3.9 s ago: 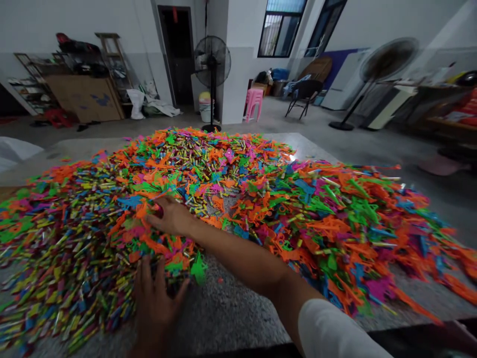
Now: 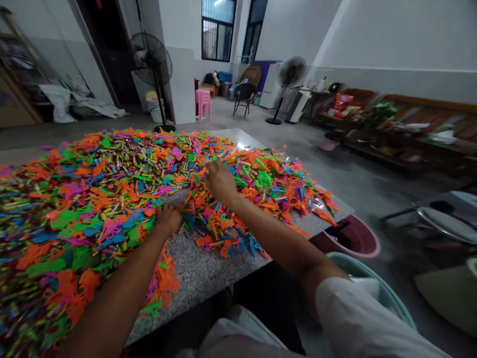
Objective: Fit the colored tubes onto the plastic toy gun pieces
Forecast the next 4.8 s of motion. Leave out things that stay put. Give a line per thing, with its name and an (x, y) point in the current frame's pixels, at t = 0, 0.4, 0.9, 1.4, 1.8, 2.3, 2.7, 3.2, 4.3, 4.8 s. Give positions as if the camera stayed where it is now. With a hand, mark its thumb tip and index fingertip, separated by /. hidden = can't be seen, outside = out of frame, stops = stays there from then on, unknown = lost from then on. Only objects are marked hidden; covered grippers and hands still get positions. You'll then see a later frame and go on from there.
orange toy gun piece: hidden hidden hidden hidden (150, 220) (163, 237) (176, 253) (178, 259) (179, 263) (225, 170)
shiny yellow-green tube: hidden hidden hidden (210, 233) (194, 238) (184, 237) (188, 235) (186, 245) (186, 253) (223, 163)
left hand: (181, 216)/(179, 212) (172, 225)/(174, 220) (178, 228)/(175, 222) (178, 225)/(176, 222) (160, 220)/(150, 223) (172, 243)/(165, 234) (176, 252)/(171, 252) (176, 258)/(176, 259) (177, 259)/(173, 265) (170, 253)/(169, 248)
right hand: (207, 177)/(208, 172) (183, 235)/(182, 236) (190, 232)/(190, 227) (205, 237)/(206, 237) (194, 239)/(194, 239) (184, 238)/(183, 235) (189, 234)/(192, 234) (185, 247)/(180, 243) (187, 259)/(180, 253) (230, 189)/(224, 185)

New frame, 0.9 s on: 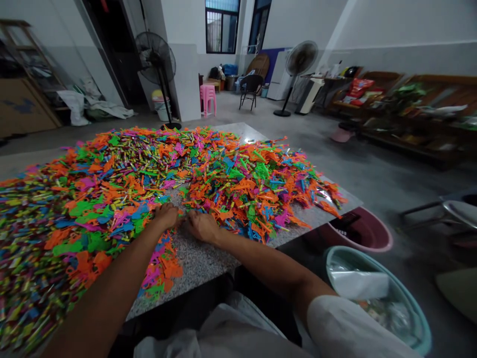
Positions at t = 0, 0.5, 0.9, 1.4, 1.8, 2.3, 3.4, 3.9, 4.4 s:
orange toy gun piece: hidden hidden (153, 210) (163, 224) (173, 238) (176, 243) (177, 247) (221, 162) hidden
shiny yellow-green tube: hidden (208, 222) (192, 226) (182, 224) (185, 222) (183, 231) (183, 239) (218, 155) hidden
left hand: (181, 220)/(178, 213) (180, 216)/(179, 213) (161, 209)/(153, 213) (170, 229)/(166, 222) (173, 236)/(170, 237) (174, 241)/(174, 243) (175, 243)/(172, 248) (171, 240)/(171, 236) (190, 241)/(183, 233)
right hand: (190, 222)/(190, 217) (204, 226)/(205, 227) (192, 227)/(193, 228) (181, 225)/(181, 222) (185, 221)/(189, 222) (181, 232)/(178, 229) (183, 242)/(177, 238) (226, 180)/(220, 177) (183, 218)/(181, 217)

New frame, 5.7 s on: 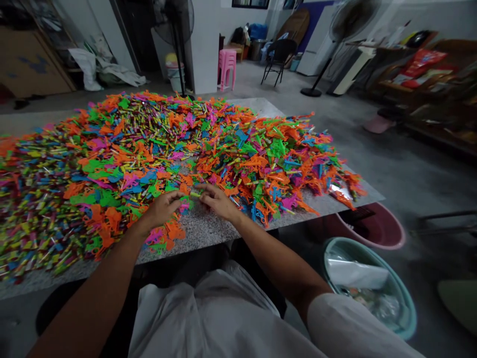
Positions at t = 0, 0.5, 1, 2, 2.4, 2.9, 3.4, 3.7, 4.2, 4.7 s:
green toy gun piece: (184, 203) (186, 205) (185, 206) (184, 204) (183, 208) (228, 157) hidden hidden hidden hidden
shiny yellow tube: (196, 195) (194, 198) (193, 200) (192, 196) (192, 202) (236, 150) hidden hidden hidden hidden
right hand: (200, 197)/(193, 190) (198, 201)/(190, 196) (196, 201)/(188, 197) (197, 199)/(189, 194) (198, 205)/(188, 200) (237, 155)/(231, 156) (187, 209)/(184, 212) (123, 264)/(119, 262) (138, 234)/(138, 229) (184, 230)/(185, 227)

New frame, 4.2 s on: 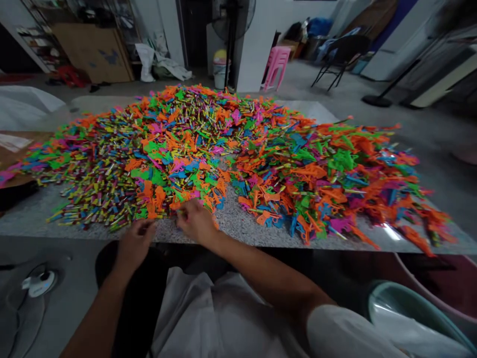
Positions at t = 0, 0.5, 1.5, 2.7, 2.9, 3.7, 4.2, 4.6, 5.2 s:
orange toy gun piece: hidden (212, 222) (218, 217) (224, 215) (318, 126) hidden hidden hidden hidden
shiny green tube: hidden (222, 219) (229, 208) (239, 209) (312, 150) hidden hidden hidden hidden
pink toy gun piece: hidden hidden (185, 164) (185, 164) (185, 164) (165, 172) (129, 196) (138, 208) (170, 214)
shiny gold tube: hidden hidden hidden hidden hidden hidden hidden (168, 204) (179, 200)
left hand: (154, 224)/(152, 224) (203, 220)/(216, 213) (216, 214)/(208, 221) (212, 213)/(208, 216) (193, 200)/(191, 196) (167, 177)/(161, 179) (130, 196)/(124, 197) (140, 206)/(140, 204) (173, 210)/(171, 213)
right hand: (181, 216)/(181, 211) (220, 224)/(221, 221) (227, 209)/(225, 204) (242, 207)/(237, 203) (284, 168)/(278, 160) (203, 207)/(202, 202) (159, 219)/(158, 217) (167, 208)/(170, 204) (181, 203)/(176, 200)

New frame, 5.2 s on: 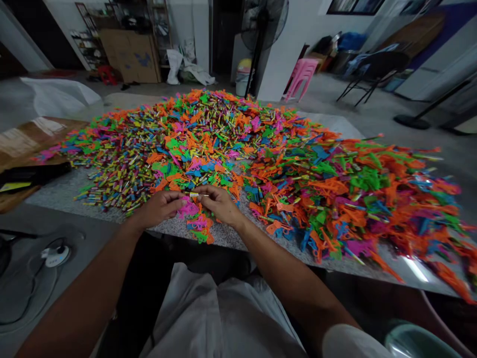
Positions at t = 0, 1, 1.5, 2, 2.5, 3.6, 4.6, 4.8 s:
pink toy gun piece: (188, 206) (218, 189) (352, 150) hidden hidden hidden hidden hidden
shiny gold tube: (195, 195) (232, 185) hidden hidden hidden hidden hidden hidden
orange toy gun piece: hidden hidden hidden hidden (164, 219) (165, 215) (192, 218) (193, 218)
left hand: (190, 203)/(186, 206) (196, 207)/(192, 214) (199, 224)/(194, 209) (185, 207)/(179, 199) (168, 220)/(166, 224) (170, 216)/(169, 218) (191, 215)/(187, 221) (192, 215)/(188, 222)
right hand: (198, 198)/(192, 194) (235, 185)/(231, 181) (206, 243)/(207, 224) (201, 223)/(201, 215) (178, 219)/(171, 212) (174, 206)/(178, 203) (198, 207)/(195, 203) (200, 208)/(195, 204)

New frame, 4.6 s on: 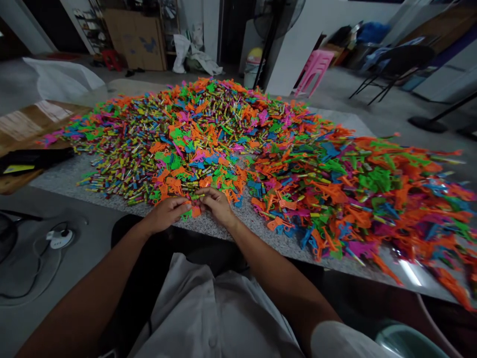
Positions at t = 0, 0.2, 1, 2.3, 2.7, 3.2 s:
shiny colored tube: (200, 197) (200, 198) (206, 205) hidden hidden hidden
left hand: (193, 206)/(189, 212) (194, 206)/(189, 213) (193, 209)/(189, 211) (184, 192)/(177, 193) (180, 192)/(174, 190) (188, 187)/(186, 185)
right hand: (200, 199)/(197, 195) (202, 199)/(197, 195) (213, 202)/(209, 203) (195, 182)/(194, 179) (193, 180)/(194, 177) (203, 192)/(200, 185)

